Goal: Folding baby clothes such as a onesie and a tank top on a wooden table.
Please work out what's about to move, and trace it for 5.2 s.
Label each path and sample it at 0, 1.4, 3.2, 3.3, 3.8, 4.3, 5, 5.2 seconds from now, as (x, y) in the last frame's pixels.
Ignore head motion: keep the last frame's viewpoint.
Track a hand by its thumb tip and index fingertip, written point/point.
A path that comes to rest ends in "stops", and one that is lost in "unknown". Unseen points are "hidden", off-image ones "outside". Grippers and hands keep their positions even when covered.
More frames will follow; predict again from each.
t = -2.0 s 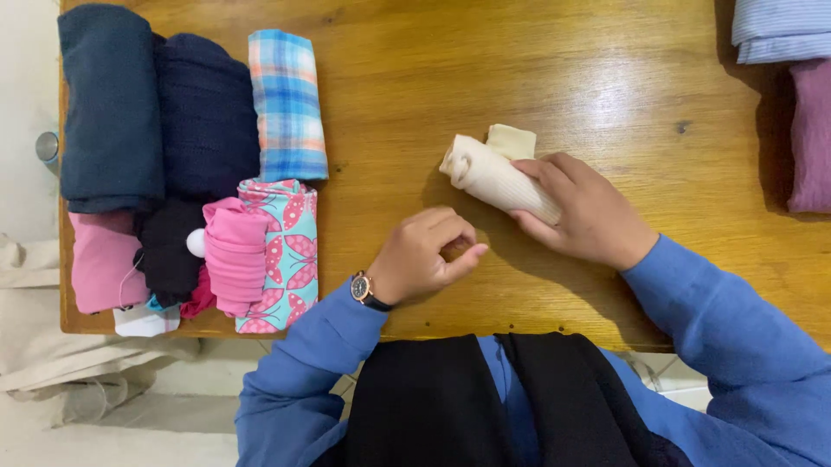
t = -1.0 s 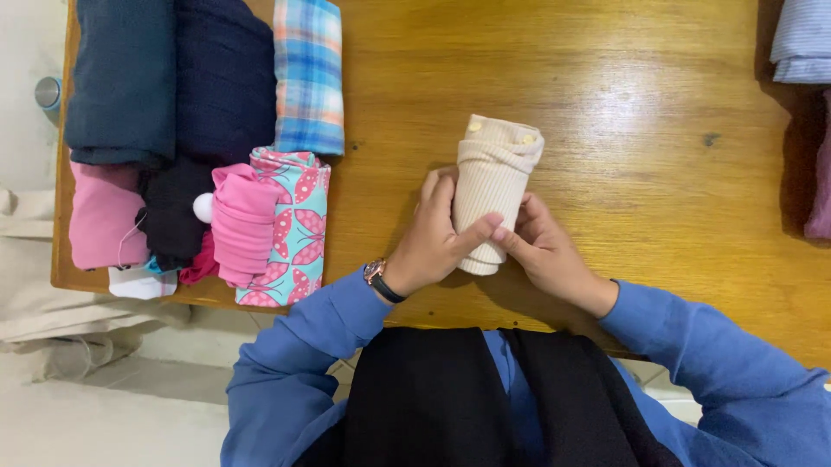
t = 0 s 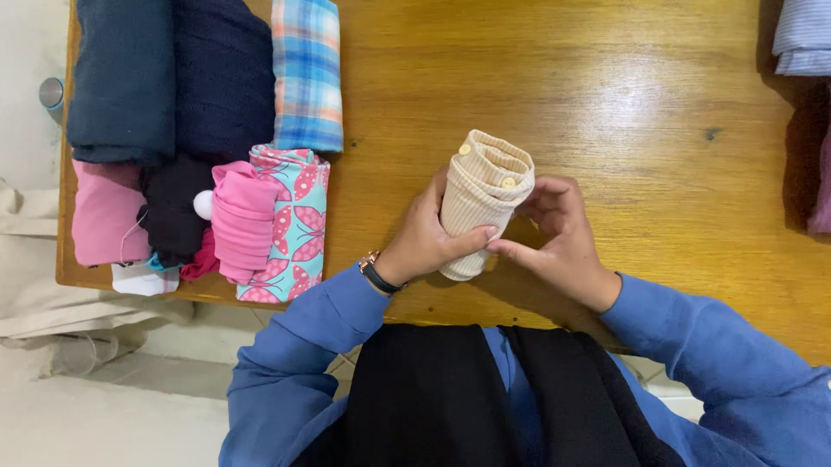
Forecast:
cream ribbed baby onesie: (483, 201) (195, 176) (196, 204) stops
white baby tank top: hidden hidden hidden hidden hidden hidden (493, 166) (513, 170)
mauve folded garment: (823, 182) (823, 182) hidden outside outside outside outside outside
left hand: (491, 232)/(479, 165) (228, 194)/(147, 165) (516, 236)/(525, 208) (512, 236)/(521, 209) (508, 236)/(516, 209) (512, 235)/(521, 211) (504, 181)/(494, 145) (496, 185)/(500, 146)
right hand: (494, 251)/(525, 188) (492, 271)/(488, 260) unknown

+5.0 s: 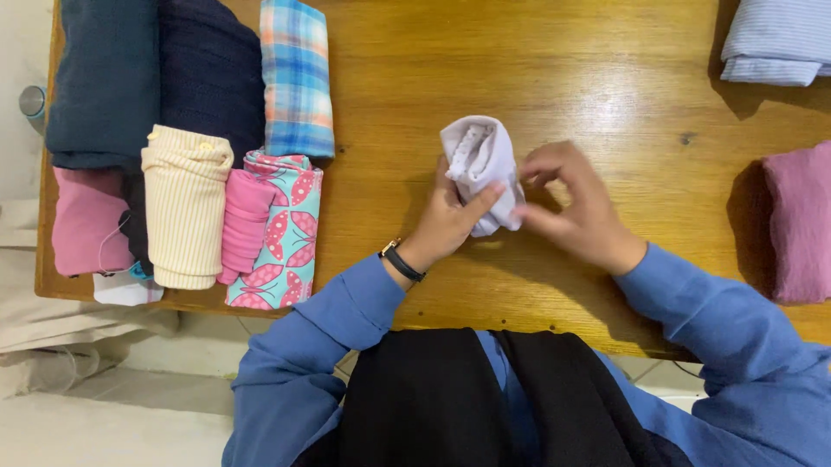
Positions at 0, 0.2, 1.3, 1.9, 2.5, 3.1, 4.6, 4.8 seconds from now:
white baby tank top: (483, 173) (502, 175) (540, 144) (548, 137) (552, 145) (543, 155) (580, 61) (536, 152)
left hand: (494, 187)/(483, 152) (486, 190)/(489, 152) (449, 163)/(455, 140) (497, 200)/(506, 181) (491, 214)/(495, 199) (477, 200)/(484, 196) (378, 92)/(409, 86) (424, 226)/(447, 222)
right hand: (517, 197)/(530, 161) (502, 216)/(518, 159) (634, 89)/(653, 73) (508, 213)/(510, 181) (509, 231)/(528, 211) (520, 209)/(514, 199) unknown

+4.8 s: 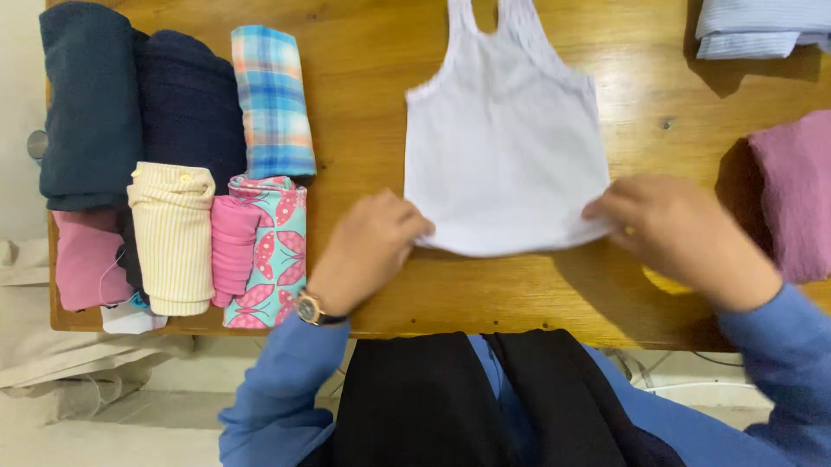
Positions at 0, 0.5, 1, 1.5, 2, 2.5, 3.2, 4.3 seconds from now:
white baby tank top: (504, 149) (510, 177) (510, 175) (507, 176) (510, 176) (508, 180) (528, 1) (497, 103)
left hand: (402, 231)/(422, 227) (448, 254)/(434, 234) (426, 114)/(395, 106) (432, 125)/(411, 119) (433, 125)/(413, 126) (432, 120)/(412, 125) outside (466, 119)/(445, 117)
right hand: (616, 219)/(595, 201) (596, 243)/(607, 207) (570, 102)/(613, 94) (556, 116)/(592, 103) (548, 118)/(582, 97) (567, 121)/(592, 112) (679, 5)/(681, 1) (531, 119)/(560, 103)

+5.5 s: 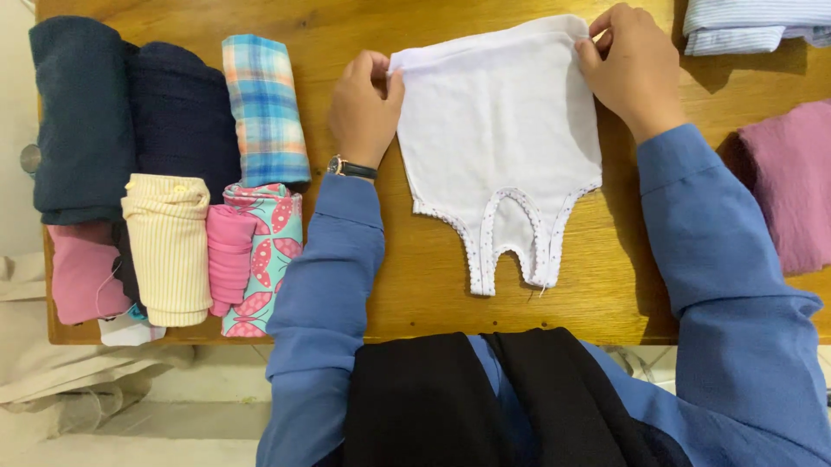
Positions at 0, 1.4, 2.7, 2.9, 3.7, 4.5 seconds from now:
white baby tank top: (500, 136) (471, 174) (468, 168) (468, 150) (470, 151) (434, 133)
left hand: (401, 76)/(386, 74) (423, 74)/(429, 72) (428, 74)/(422, 75) (419, 68)/(417, 71) (413, 63)/(413, 64) (375, 51)/(376, 51)
right hand: (585, 46)/(599, 38) (438, 77)/(449, 57) (443, 111)/(446, 50) (467, 150)/(479, 113) (502, 200)/(521, 176) (417, 195)/(415, 184)

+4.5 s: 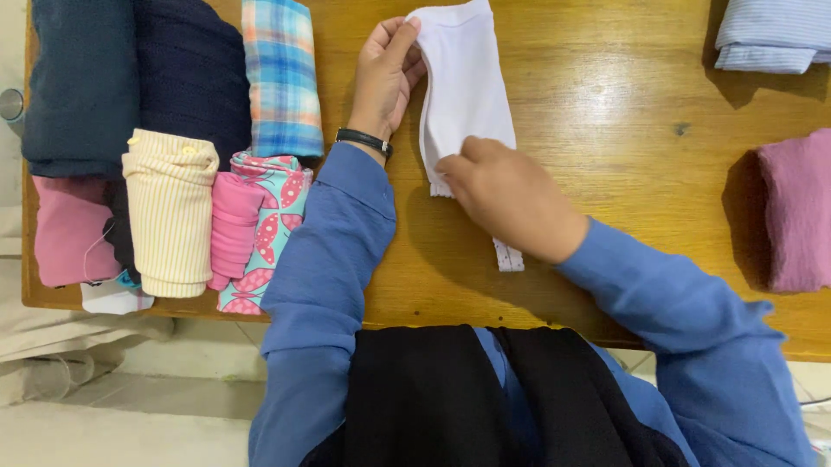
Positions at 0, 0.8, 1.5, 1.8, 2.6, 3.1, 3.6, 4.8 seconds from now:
white baby tank top: (467, 117) (479, 106) (493, 3) (515, 119) (518, 166) (510, 194) (513, 199) (517, 197)
left hand: (412, 23)/(412, 24) outside (420, 46)/(429, 37) (463, 208)/(460, 197) (510, 262)/(511, 180) (546, 223)/(555, 153) (548, 228)/(552, 154) (547, 227)/(547, 160)
right hand: (449, 180)/(448, 168) (537, 162)/(531, 134) outside/(718, 3) (606, 122)/(588, 117) (593, 158)/(588, 143) (558, 76)/(565, 51) (574, 90)/(563, 83) (512, 124)/(540, 81)

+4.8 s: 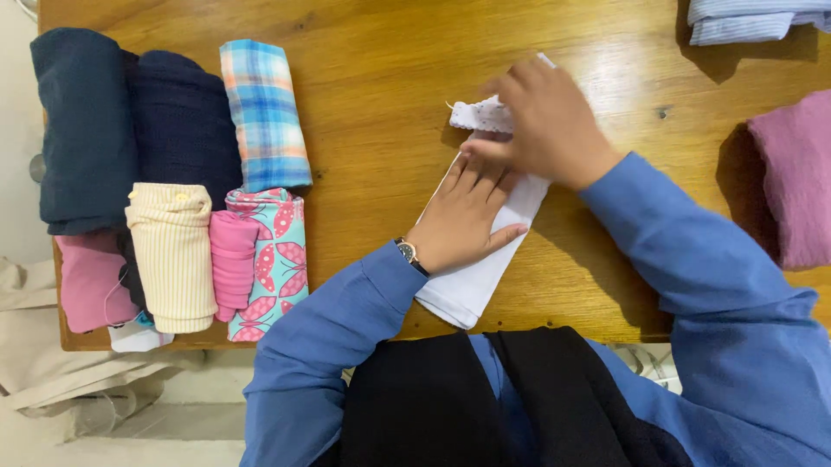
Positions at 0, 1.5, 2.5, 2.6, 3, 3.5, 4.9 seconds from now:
white baby tank top: (487, 205) (489, 205) (469, 184) (470, 181) (479, 171) (476, 166) (482, 155)
left hand: (523, 230)/(515, 164) (526, 230)/(524, 161) (509, 244)/(494, 179) (516, 240)/(493, 172) (514, 241)/(504, 174) (513, 249)/(492, 176) (479, 264)/(470, 233)
right hand: (469, 136)/(488, 92) (541, 65)/(560, 57) (451, 138)/(465, 81) (440, 152)/(460, 86) (441, 131)/(445, 67) (460, 204)/(469, 135) (521, 256)/(491, 216)

